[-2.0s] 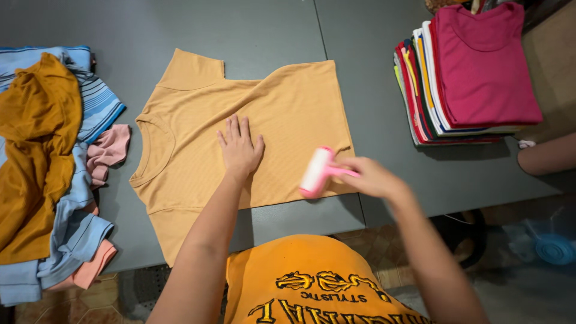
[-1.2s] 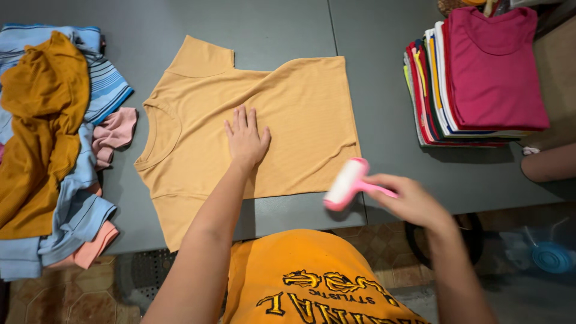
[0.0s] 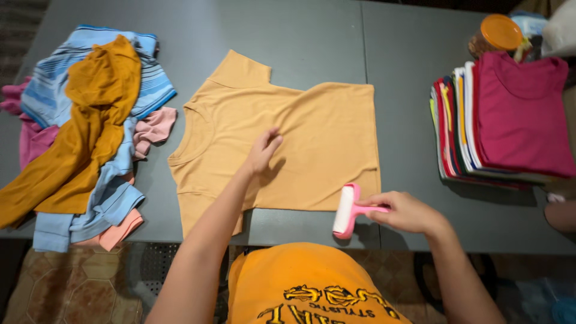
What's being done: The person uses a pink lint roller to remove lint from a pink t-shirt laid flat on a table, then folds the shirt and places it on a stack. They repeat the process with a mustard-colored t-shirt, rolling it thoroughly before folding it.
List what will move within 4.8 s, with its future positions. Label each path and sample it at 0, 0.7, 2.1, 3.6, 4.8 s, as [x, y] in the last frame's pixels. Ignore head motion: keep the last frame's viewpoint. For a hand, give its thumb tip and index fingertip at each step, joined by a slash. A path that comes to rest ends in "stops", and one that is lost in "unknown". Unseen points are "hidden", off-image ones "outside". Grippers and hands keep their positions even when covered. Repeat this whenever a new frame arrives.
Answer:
pink lint roller: [353, 211] [288, 183] [221, 100] [270, 87] [318, 152]
left hand: [281, 139]/[279, 129] [212, 193]/[193, 177] [199, 79]/[191, 71] [265, 141]/[244, 121] [264, 143]/[244, 123]
right hand: [364, 212]/[354, 202] [298, 183]/[293, 178] [227, 104]/[228, 96] [275, 88]/[275, 82] [326, 157]/[325, 145]

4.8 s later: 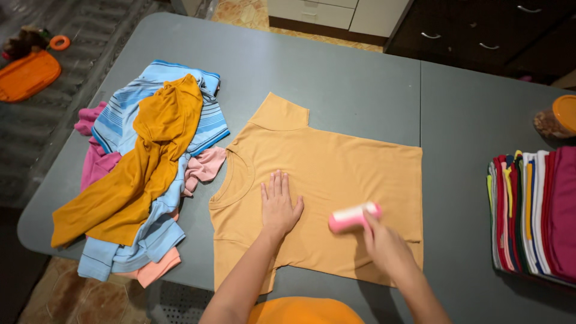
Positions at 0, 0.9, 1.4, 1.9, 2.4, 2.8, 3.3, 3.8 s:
pink lint roller: [358, 219] [358, 212] [274, 145] [365, 185] [396, 229] [368, 164] [415, 167] [404, 140]
left hand: [301, 198]/[283, 174] [306, 229]/[287, 203] [306, 236]/[290, 212] [329, 207]/[318, 183] [338, 199]/[322, 174] [335, 199]/[320, 175] [285, 155]/[280, 141] [258, 130]/[237, 120]
right hand: [366, 227]/[366, 212] [371, 221]/[365, 206] [283, 151]/[280, 138] [378, 194]/[376, 181] [409, 241]/[407, 223] [372, 171]/[375, 159] [414, 188]/[415, 191] [396, 153]/[397, 155]

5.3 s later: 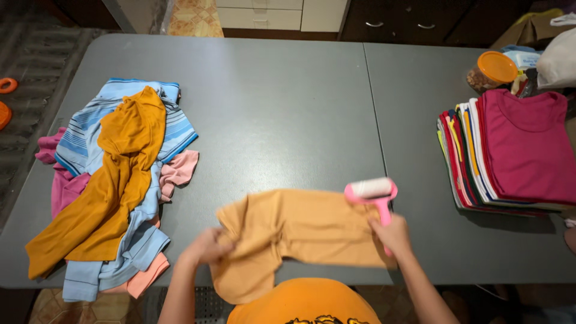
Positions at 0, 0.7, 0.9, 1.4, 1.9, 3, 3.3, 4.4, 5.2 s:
pink lint roller: [375, 196] [416, 74] [400, 143] [410, 154] [373, 183] [226, 232] [261, 238] [257, 236] [264, 187]
light mustard t-shirt: [297, 234] [288, 85] [295, 123] [295, 131] [302, 184] stops
left hand: [235, 245]/[232, 240] [193, 104]/[189, 95] [219, 179]/[219, 173] [218, 188]/[220, 186] [226, 212]/[222, 202] [214, 272]/[196, 264] [215, 273]/[200, 265] [197, 236]/[185, 232] [202, 223]/[192, 219]
right hand: [371, 220]/[377, 226] [407, 97]/[412, 87] [395, 160]/[398, 153] [402, 170]/[406, 166] [373, 209]/[376, 200] [233, 231]/[231, 222] [261, 234]/[261, 223] [268, 233]/[263, 221] [268, 184]/[267, 175]

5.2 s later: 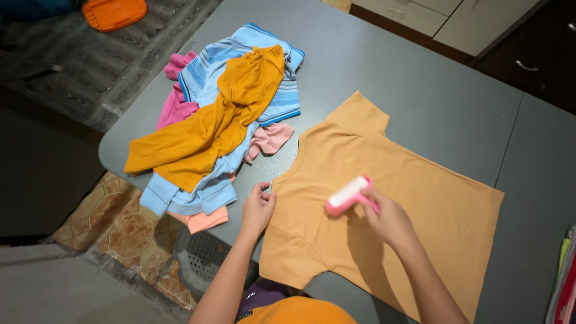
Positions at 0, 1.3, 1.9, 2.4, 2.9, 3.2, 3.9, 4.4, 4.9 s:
pink lint roller: [353, 197] [358, 150] [377, 103] [376, 94] [375, 85] [359, 124] [382, 191] [390, 182] [396, 150]
left hand: [275, 195]/[267, 186] [334, 176]/[327, 150] [333, 153]/[326, 127] stops
right hand: [360, 198]/[361, 187] [367, 159]/[369, 152] [376, 114]/[383, 107] [377, 96]/[382, 91] [380, 79]/[383, 76] [364, 127]/[367, 119] [375, 208]/[388, 195] [388, 201]/[400, 184] [398, 160]/[410, 142]

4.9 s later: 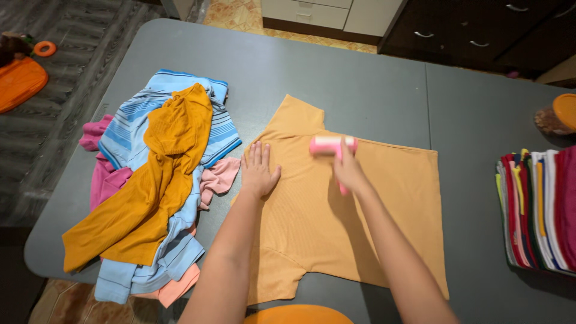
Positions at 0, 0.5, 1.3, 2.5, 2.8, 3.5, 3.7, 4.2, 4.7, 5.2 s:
pink lint roller: [335, 148] [329, 198] [326, 190] [359, 282] [253, 285] [213, 285] [277, 294] [336, 283] [397, 259] [421, 273]
left hand: [279, 167]/[265, 144] [281, 169]/[273, 152] [278, 205]/[271, 184] [260, 307]/[254, 309] [217, 312]/[215, 305] [179, 307]/[176, 291] [221, 272]/[217, 258] [299, 248]/[290, 231] [339, 243]/[327, 222] [354, 255]/[343, 228]
right hand: [339, 158]/[345, 137] [337, 206]/[337, 192] [335, 198]/[335, 183] [382, 285]/[365, 274] [269, 284]/[258, 271] [225, 289]/[217, 273] [294, 295]/[283, 281] [357, 293]/[345, 276] [411, 268]/[408, 251] [436, 279]/[434, 265]

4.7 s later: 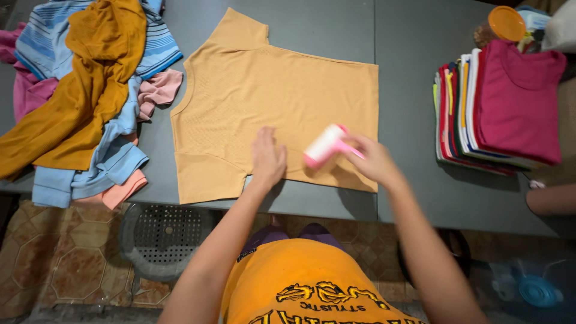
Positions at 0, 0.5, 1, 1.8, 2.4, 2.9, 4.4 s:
pink lint roller: [331, 147] [356, 160] [384, 190] [376, 134] [379, 129] [387, 95] [356, 66]
left hand: [284, 146]/[271, 128] [300, 157]/[288, 134] [314, 168]/[295, 140] [350, 185]/[328, 147] [344, 158]/[332, 131] [340, 143]/[328, 118] [339, 140]/[320, 112]
right hand: [342, 150]/[342, 139] [367, 162]/[367, 152] [395, 205]/[395, 189] [368, 145]/[387, 123] [375, 150]/[385, 125] [382, 115]/[391, 91] [356, 80]/[361, 55]

